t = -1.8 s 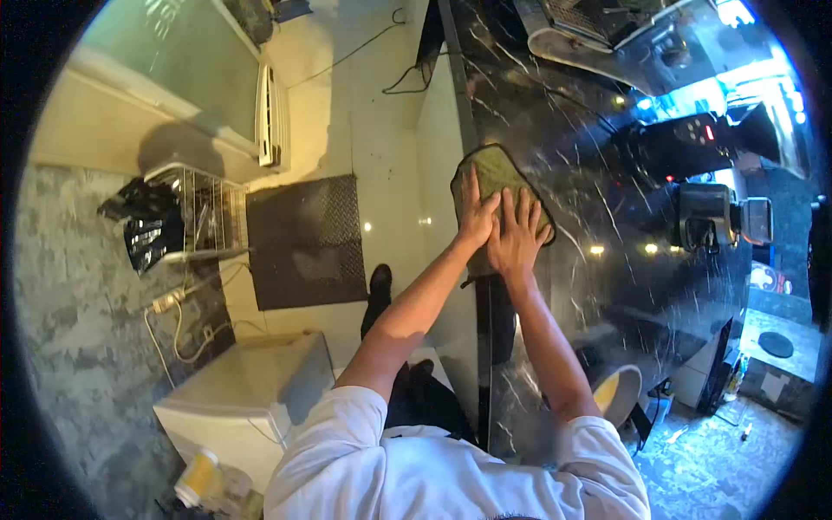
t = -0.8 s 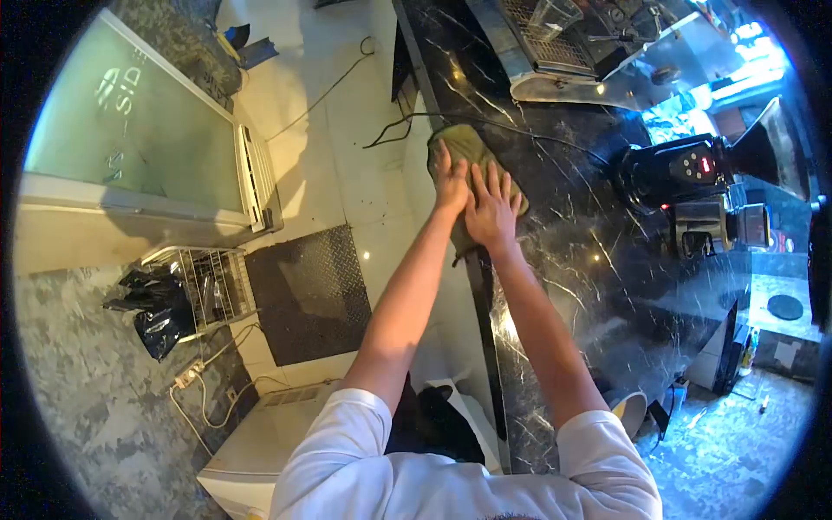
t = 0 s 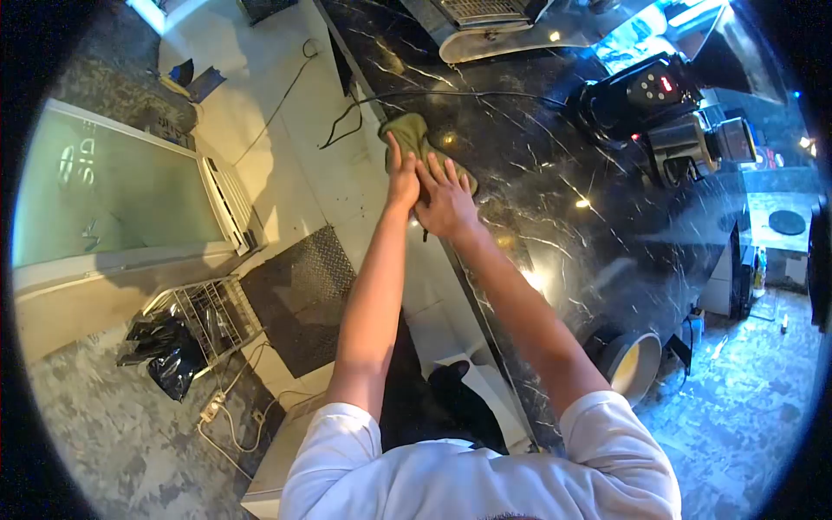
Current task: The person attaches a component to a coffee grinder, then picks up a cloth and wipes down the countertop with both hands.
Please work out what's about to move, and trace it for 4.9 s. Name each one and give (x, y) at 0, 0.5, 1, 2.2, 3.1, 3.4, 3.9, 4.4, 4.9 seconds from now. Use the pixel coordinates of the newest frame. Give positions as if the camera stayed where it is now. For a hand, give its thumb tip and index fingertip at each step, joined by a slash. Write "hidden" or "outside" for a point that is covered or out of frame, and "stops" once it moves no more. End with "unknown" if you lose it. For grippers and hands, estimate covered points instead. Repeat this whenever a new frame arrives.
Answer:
olive green cleaning cloth: (424, 159) (457, 222) (486, 293) (540, 414) (424, 154) (397, 103) (373, 62) (385, 107) (410, 170)
black power cord: (416, 92) (416, 92) (416, 92) (416, 92) (416, 92) (385, 75) (356, 28) (380, 14) (380, 14)
left hand: (412, 153)/(392, 133) (439, 209)/(414, 185) (473, 291)/(453, 271) (522, 400)/(513, 382) (404, 148)/(411, 142) (377, 91)/(388, 90) (359, 56)/(364, 60) (382, 118)/(398, 123) (393, 166)/(415, 166)
right hand: (417, 196)/(423, 162) (448, 265)/(458, 221) (480, 351)/(489, 308) (524, 448)/(538, 421) (416, 198)/(423, 145) (379, 132)/(387, 89) (349, 75)/(363, 43) (370, 140)/(379, 95) (411, 233)/(414, 184)

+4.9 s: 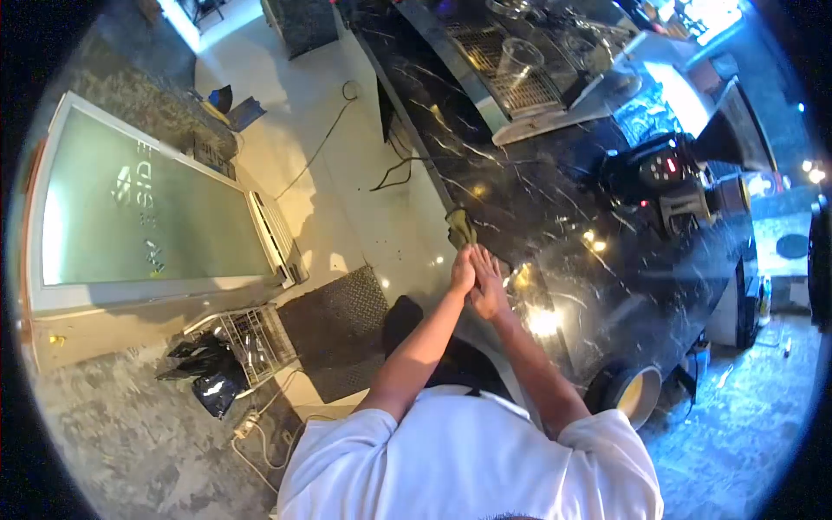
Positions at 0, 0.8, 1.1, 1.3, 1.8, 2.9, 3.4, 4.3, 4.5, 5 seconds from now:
olive green cleaning cloth: (468, 240) (384, 83) (383, 97) (372, 104) (412, 97) (443, 136) (420, 101) (392, 62) (404, 82) (370, 34)
left hand: (455, 237)/(470, 236) (376, 86)/(393, 82) (366, 91)/(385, 85) (354, 100)/(371, 92) (382, 79)/(381, 82) (425, 131)/(410, 136) (411, 105)/(407, 111) (377, 71)/(392, 65) (385, 84)/(395, 77) (360, 42)/(368, 38)
right hand: (468, 291)/(471, 253) (395, 94)/(384, 74) (399, 107)/(400, 106) (393, 110)/(397, 105) (440, 97)/(444, 91) (438, 142)/(454, 124) (405, 89)/(415, 70) (376, 61)/(389, 44) (389, 86)/(402, 63) (357, 32)/(371, 14)

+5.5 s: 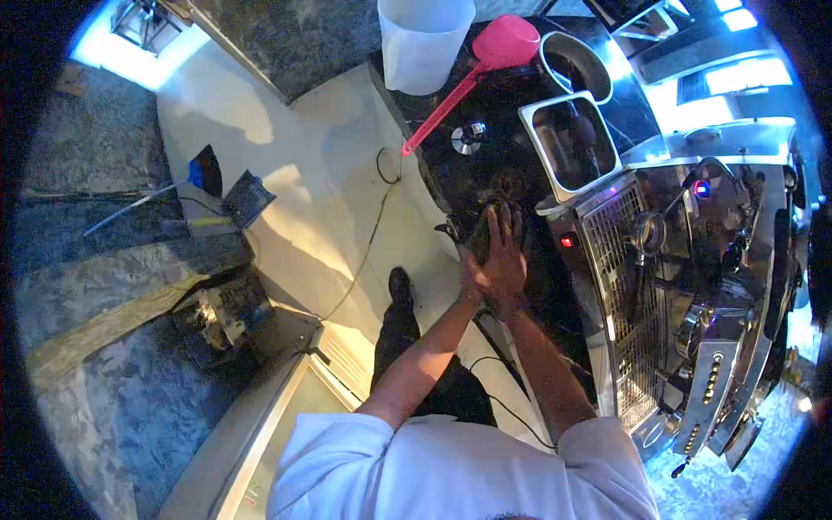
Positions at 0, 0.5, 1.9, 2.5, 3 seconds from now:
olive green cleaning cloth: (491, 240) (523, 340) (461, 252) (462, 263) (445, 242)
left hand: (468, 248)/(484, 232) (510, 352)/(515, 333) (435, 250)/(442, 249) (432, 260)/(439, 258) (418, 237)/(424, 236)
right hand: (465, 253)/(494, 210) (500, 332)/(520, 304) (444, 250)/(460, 227) (444, 259)/(463, 243) (435, 237)/(457, 230)

